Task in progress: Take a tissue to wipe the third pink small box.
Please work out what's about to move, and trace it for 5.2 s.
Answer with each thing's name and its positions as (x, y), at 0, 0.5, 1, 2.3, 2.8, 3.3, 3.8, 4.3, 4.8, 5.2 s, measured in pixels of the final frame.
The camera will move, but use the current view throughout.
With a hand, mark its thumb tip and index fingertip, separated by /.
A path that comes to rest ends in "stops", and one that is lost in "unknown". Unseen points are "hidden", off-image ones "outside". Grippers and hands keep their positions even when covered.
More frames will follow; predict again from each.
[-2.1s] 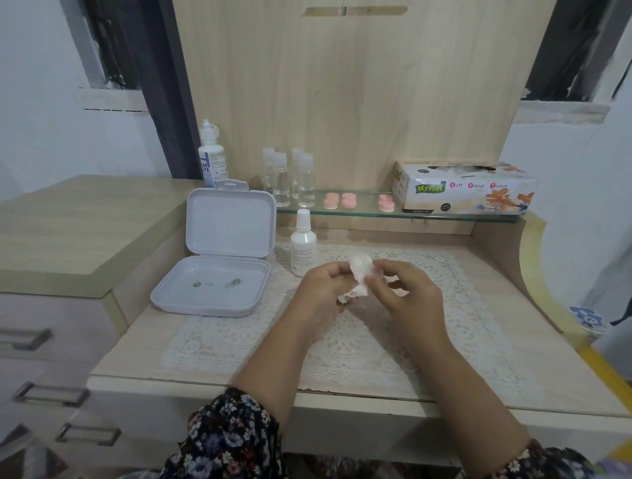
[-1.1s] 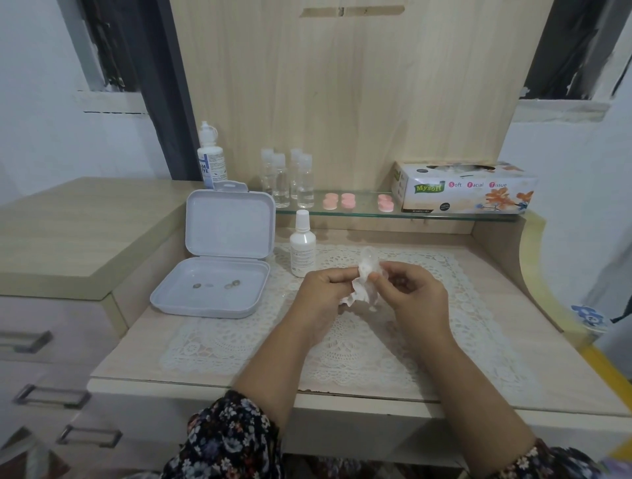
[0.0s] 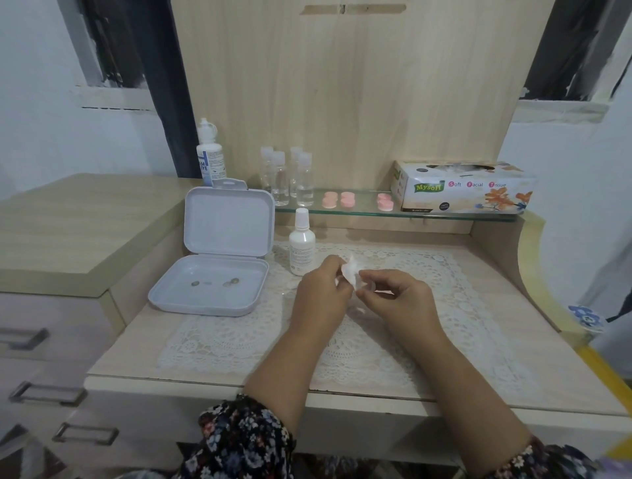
crumpled white tissue: (350, 271) (365, 267) (357, 274) (359, 271) (345, 260) (368, 273) (363, 271) (366, 275) (353, 268) (366, 271)
clear contact lens case: (363, 285) (379, 271) (371, 272) (373, 276) stops
left hand: (349, 275)/(351, 275) (355, 271)/(363, 270) (355, 267)/(362, 279) (360, 273)/(355, 277) (347, 260)/(355, 267) (360, 277)/(366, 273) (360, 274)/(372, 266) (356, 275)/(365, 268) (344, 265)/(359, 259) (359, 273)/(366, 270)
right hand: (361, 289)/(360, 271) (373, 276)/(376, 262) (366, 283)/(375, 260) (362, 281)/(371, 262) (363, 281)/(371, 261) (364, 288)/(371, 264) (363, 286)/(364, 259) (364, 288)/(366, 263) stops

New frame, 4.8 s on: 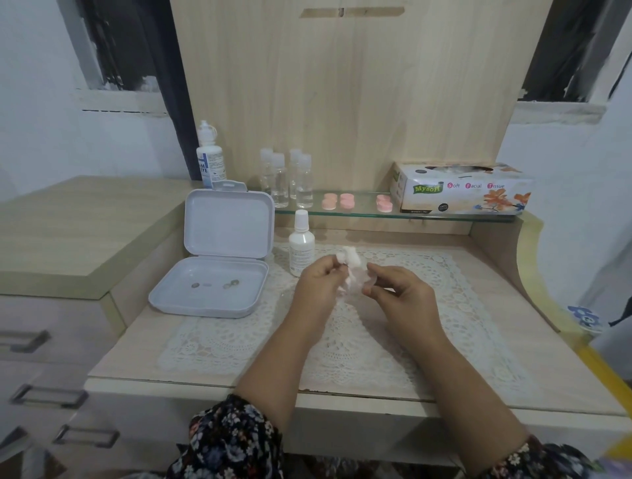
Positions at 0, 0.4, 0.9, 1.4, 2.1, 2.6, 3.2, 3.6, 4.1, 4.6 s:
crumpled white tissue: (353, 270) (365, 273) (358, 266) (347, 274) (348, 275) (322, 267) (335, 273) (326, 273) (234, 307) outside
left hand: (343, 267)/(358, 260) (359, 274)/(365, 271) (352, 269)/(355, 261) (347, 272)/(350, 284) (346, 256)/(357, 267) (318, 258)/(328, 260) (333, 273)/(332, 258) (318, 274)/(325, 275) (223, 306)/(219, 310) outside
right hand: (365, 289)/(364, 262) (365, 287)/(367, 266) (369, 282)/(373, 261) (365, 287)/(368, 265) (366, 282)/(372, 263) (363, 287)/(366, 278) (379, 279)/(380, 273) (408, 269)/(403, 272) (265, 268)/(259, 286) (1, 412)/outside

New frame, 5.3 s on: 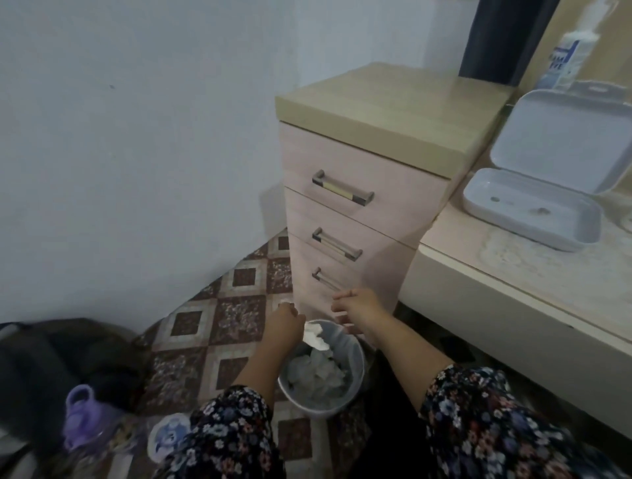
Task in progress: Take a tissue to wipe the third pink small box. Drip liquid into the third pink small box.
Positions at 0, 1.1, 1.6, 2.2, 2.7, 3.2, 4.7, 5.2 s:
left hand: (304, 316)/(298, 318) (445, 227)/(458, 239) (615, 213)/outside outside outside outside outside outside
right hand: (337, 309)/(331, 300) (459, 221)/(446, 221) outside outside outside outside outside outside

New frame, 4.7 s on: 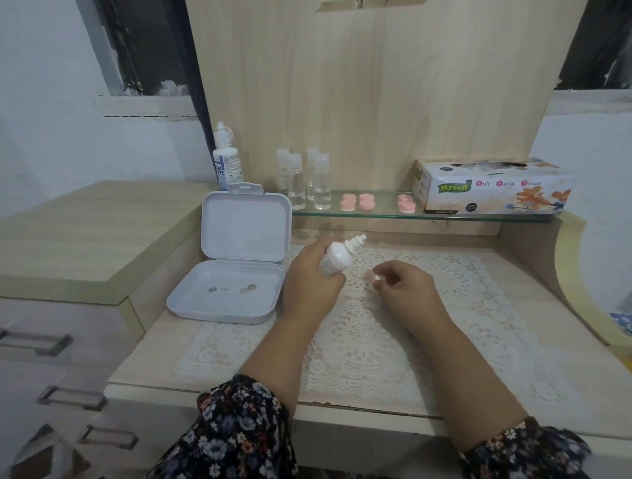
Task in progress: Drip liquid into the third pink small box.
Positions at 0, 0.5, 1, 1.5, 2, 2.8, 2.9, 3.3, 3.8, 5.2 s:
clear contact lens case: hidden (381, 301) (393, 267) (381, 268) stops
left hand: (341, 275)/(342, 246) (337, 273)/(335, 242) (333, 269)/(339, 241) (318, 269)/(334, 238) (311, 270)/(332, 241) (315, 270)/(335, 239) (315, 269)/(337, 238) (313, 271)/(335, 240) stops
right hand: (379, 277)/(371, 269) (372, 318)/(382, 298) (381, 270)/(391, 256) (373, 272)/(384, 260) (371, 275)/(382, 263) stops

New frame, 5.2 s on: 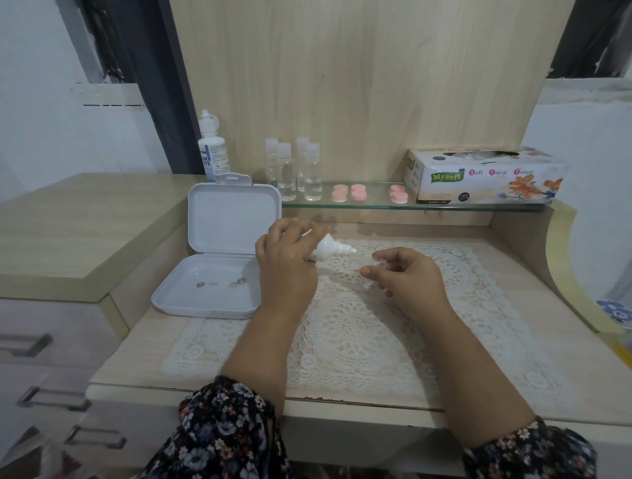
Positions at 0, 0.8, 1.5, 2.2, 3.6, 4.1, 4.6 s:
small white dropper bottle: (322, 247) (322, 248) (322, 247) (332, 249) (338, 250) stops
left hand: (301, 265)/(326, 233) (303, 265)/(326, 233) (301, 266)/(325, 232) (311, 266)/(335, 231) (315, 253)/(339, 231) (312, 257)/(341, 231) (311, 261)/(340, 229)

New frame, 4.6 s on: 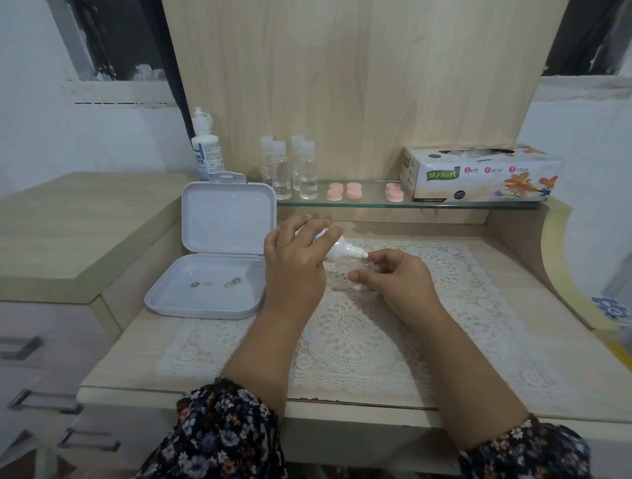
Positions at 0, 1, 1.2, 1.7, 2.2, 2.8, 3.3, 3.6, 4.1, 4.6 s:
clear contact lens case: (362, 268) (362, 268) (362, 267) (362, 267) (363, 267) (363, 266) (358, 286) (357, 294) stops
small white dropper bottle: (335, 248) (334, 248) (334, 248) (334, 248) (333, 248) (332, 248) (318, 241) (313, 241) (318, 244) (324, 250)
small white bottle cap: hidden hidden hidden hidden hidden hidden (367, 270) (367, 270) (366, 272) (370, 242)
left hand: (307, 260)/(336, 228) (305, 263)/(335, 229) (305, 263)/(335, 229) (305, 264)/(335, 230) (305, 264)/(335, 228) (306, 264)/(332, 229) (313, 261)/(316, 222) (315, 260)/(312, 223) (319, 261)/(316, 227) (324, 265)/(323, 231)
right hand: (349, 274)/(359, 262) (348, 275)/(358, 262) (348, 276)/(358, 263) (348, 277)/(359, 263) (349, 275)/(359, 262) (349, 275)/(359, 262) (346, 294)/(358, 279) (348, 303)/(363, 285) (367, 260)/(372, 252) (375, 248)/(375, 232)

